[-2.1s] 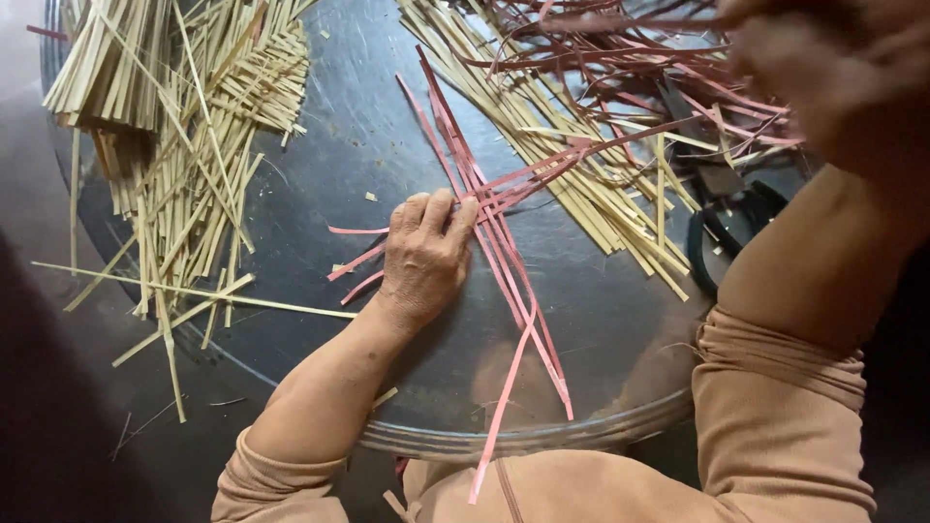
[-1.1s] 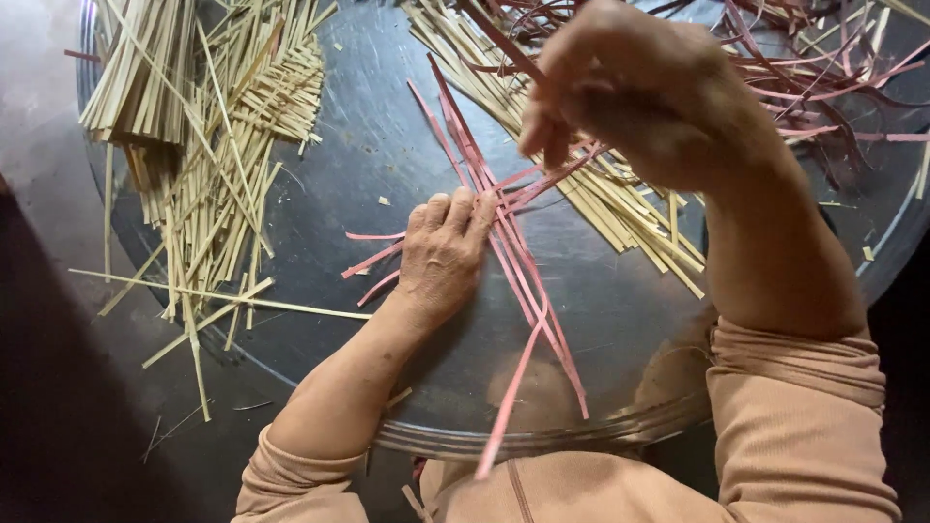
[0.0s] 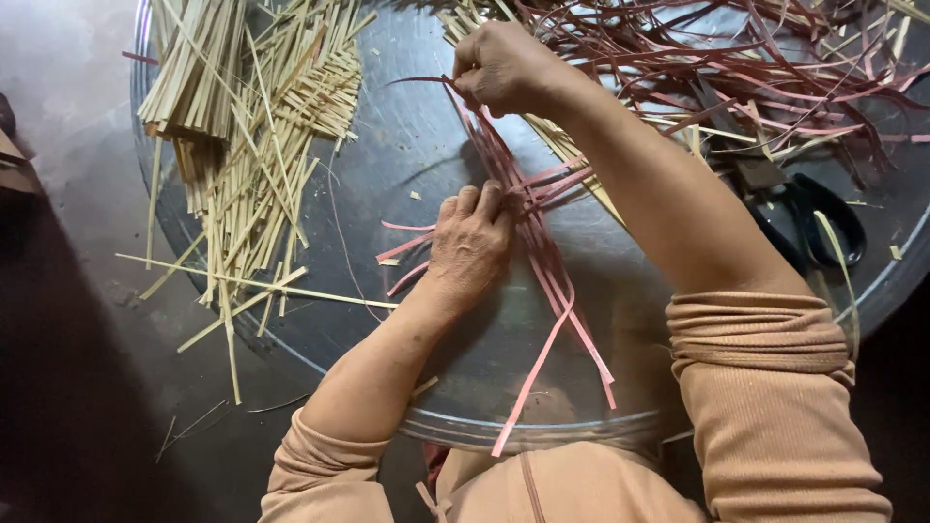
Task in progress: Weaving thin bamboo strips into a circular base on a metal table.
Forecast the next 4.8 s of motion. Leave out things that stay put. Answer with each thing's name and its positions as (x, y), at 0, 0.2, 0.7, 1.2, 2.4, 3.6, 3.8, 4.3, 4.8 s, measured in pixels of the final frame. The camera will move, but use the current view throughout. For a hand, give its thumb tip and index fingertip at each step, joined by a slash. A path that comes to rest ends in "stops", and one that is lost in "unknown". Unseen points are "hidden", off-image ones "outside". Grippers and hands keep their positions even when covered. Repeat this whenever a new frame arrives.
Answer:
thin pink bamboo strip: (421, 78) (400, 88) (391, 114) (413, 159) (436, 194) (508, 181) stops
left hand: (500, 224)/(508, 204) (503, 227)/(512, 206) (501, 226)/(505, 205) (511, 222)/(515, 195) (502, 225)/(508, 174) (507, 217)/(504, 184) (504, 208)/(483, 175) (482, 187)/(467, 194) (487, 189)/(478, 196)
right hand: (469, 84)/(460, 97) (489, 83)/(476, 104) (479, 108)/(468, 127) (522, 121)/(474, 133) (530, 189)/(519, 157) (551, 187)/(547, 171) (545, 183)/(546, 168) (529, 194)/(539, 177) (536, 196)/(533, 177)

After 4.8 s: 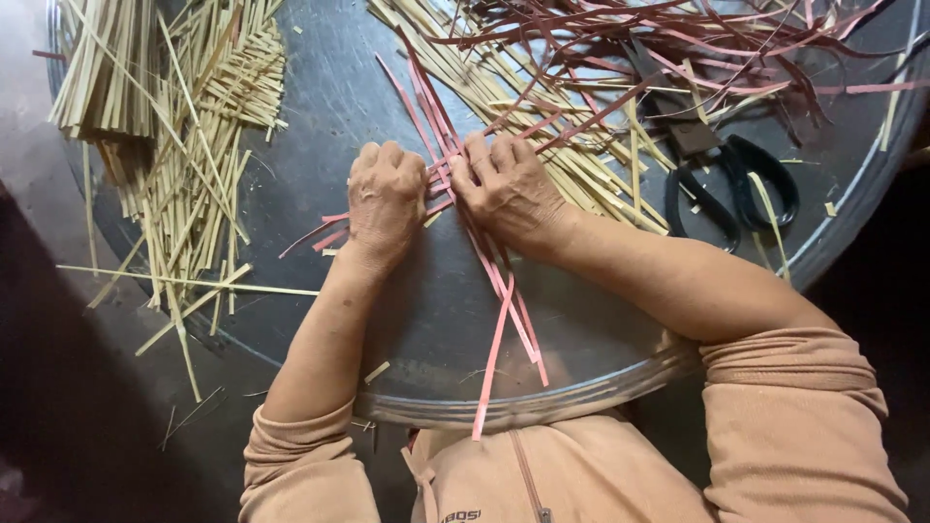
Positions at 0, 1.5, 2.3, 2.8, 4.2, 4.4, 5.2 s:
left hand: (423, 172)/(413, 180) (453, 181)/(449, 153) (482, 206)/(452, 151) (472, 202)/(451, 149) (473, 206)/(460, 154) (475, 208)/(457, 157) (465, 208)/(448, 158)
right hand: (467, 178)/(461, 159) (476, 193)/(484, 176) (481, 185)/(480, 180) (469, 180)/(484, 181) (467, 161)/(467, 156) (462, 156)/(447, 150) (456, 163)/(446, 144)

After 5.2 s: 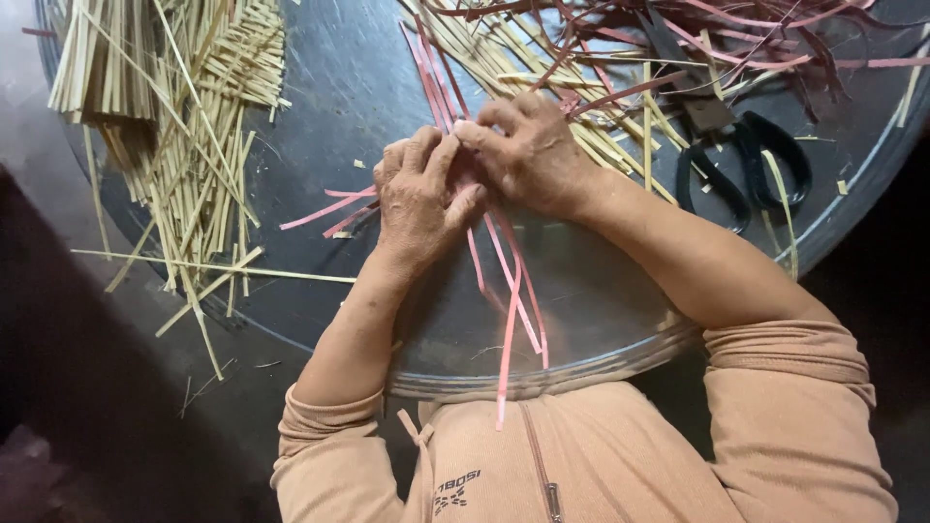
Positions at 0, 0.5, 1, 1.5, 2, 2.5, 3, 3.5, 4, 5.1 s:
woven pink bamboo strip base: (461, 160) (462, 158) (460, 156) (458, 156) (460, 155) (466, 153) (465, 154) (466, 152) (480, 152) (476, 158)
left hand: (477, 191)/(460, 139) (417, 111)/(414, 83) (431, 110)/(426, 120) (436, 111)/(430, 92) (428, 88)/(423, 74) (419, 52)/(438, 43) (446, 77)/(442, 62) (461, 118)/(458, 88) (456, 127)/(459, 95) (458, 127)/(459, 103)
right hand: (468, 145)/(458, 126) (451, 188)/(451, 168) (449, 204)/(450, 169) (453, 209)/(451, 169) (455, 206)/(453, 173) (466, 211)/(458, 171) (465, 208)/(448, 165) (467, 188)/(458, 154) (738, 1)/outside outside

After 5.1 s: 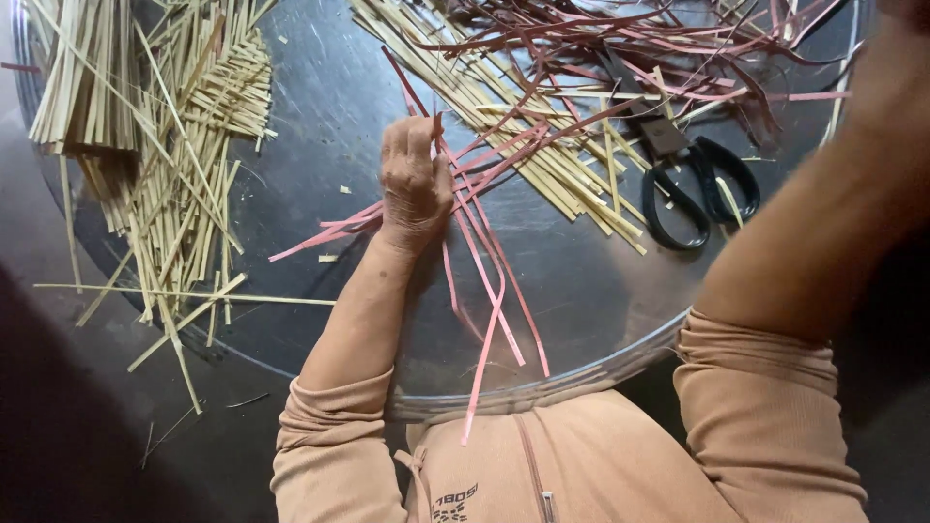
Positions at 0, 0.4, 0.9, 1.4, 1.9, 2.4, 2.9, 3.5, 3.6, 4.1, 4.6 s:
thin pink bamboo strip: hidden (414, 88) (456, 139) (457, 136) (456, 134) (432, 153) (439, 153) (451, 148) hidden hidden hidden
left hand: (440, 154)/(441, 132) (426, 151)/(446, 134) (435, 156)/(439, 123) (436, 161)/(408, 100) (407, 147)/(405, 102) (438, 140)/(430, 147) (423, 151)/(427, 162) (422, 155)/(428, 155) (424, 155)/(428, 152) (422, 156)/(429, 153) (413, 160)/(420, 149)
right hand: (657, 4)/(678, 37) (447, 64)/(442, 77) (526, 103)/(509, 120) (555, 110)/(535, 122) (553, 110)/(542, 140) (453, 152)/(440, 140) (475, 160)/(462, 141) (469, 170)/(471, 163) (461, 163)/(477, 160) (449, 156)/(455, 156) (443, 144)/(418, 141)

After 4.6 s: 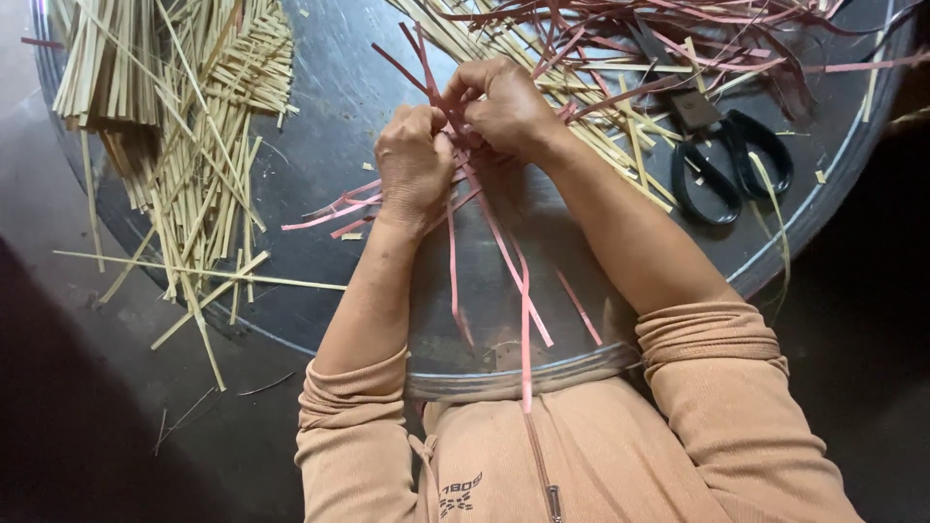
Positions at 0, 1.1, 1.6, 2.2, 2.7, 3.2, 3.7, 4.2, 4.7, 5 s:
woven pink bamboo strip base: (464, 157) (461, 163) (469, 175) (471, 173) (470, 173) (470, 168) (462, 164) (464, 160) (462, 160) (457, 158)
thin pink bamboo strip: hidden hidden (395, 145) (393, 134) (465, 131) (469, 131) (460, 124) (465, 134) (446, 144) (445, 144)
left hand: (435, 138)/(443, 127) (435, 137)/(443, 116) (449, 120)/(458, 122) (464, 128)/(467, 132) (438, 133)/(460, 134) (433, 123)/(454, 112) (455, 180)/(415, 118) (458, 178)/(424, 142) stops
right hand: (468, 120)/(443, 117) (470, 134)/(461, 134) (492, 145)/(483, 146) (487, 153)/(479, 146) (489, 150)/(481, 142) (495, 134)/(491, 105) (493, 121)/(491, 118) (508, 109)/(506, 105) (490, 133)/(463, 129) (476, 137)/(473, 143)

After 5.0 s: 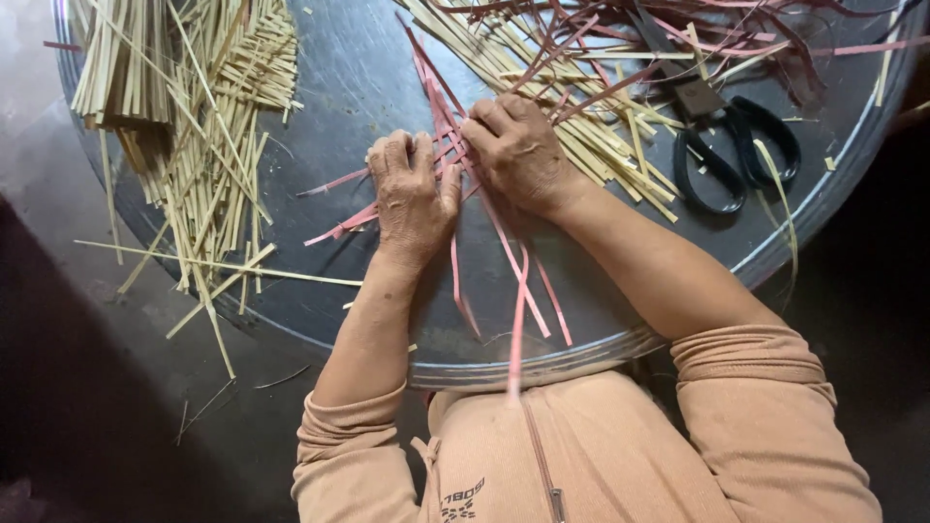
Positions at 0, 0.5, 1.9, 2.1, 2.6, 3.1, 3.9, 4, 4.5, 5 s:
woven pink bamboo strip base: (455, 150) (451, 150) (464, 156) (462, 151) (463, 154) (460, 168) stops
thin pink bamboo strip: (443, 137) (444, 140) (449, 141) (451, 139) (453, 139) (450, 155) hidden hidden hidden hidden
left hand: (454, 166)/(425, 137) (454, 168)/(428, 144) (471, 196)/(465, 166) (466, 189)/(456, 159) (473, 187)/(458, 151) (471, 207)/(456, 174) (430, 97)/(399, 71) (423, 108)/(409, 103) (416, 116)/(424, 92) (389, 97)/(402, 91)
right hand: (473, 128)/(471, 135) (473, 146)/(473, 140) (483, 138)/(478, 131) (483, 138)/(478, 130) (474, 135)/(479, 137) (473, 163)/(476, 159) (482, 154)/(465, 150) (481, 150)/(466, 150) (478, 156)/(457, 148) (473, 155)/(456, 151)

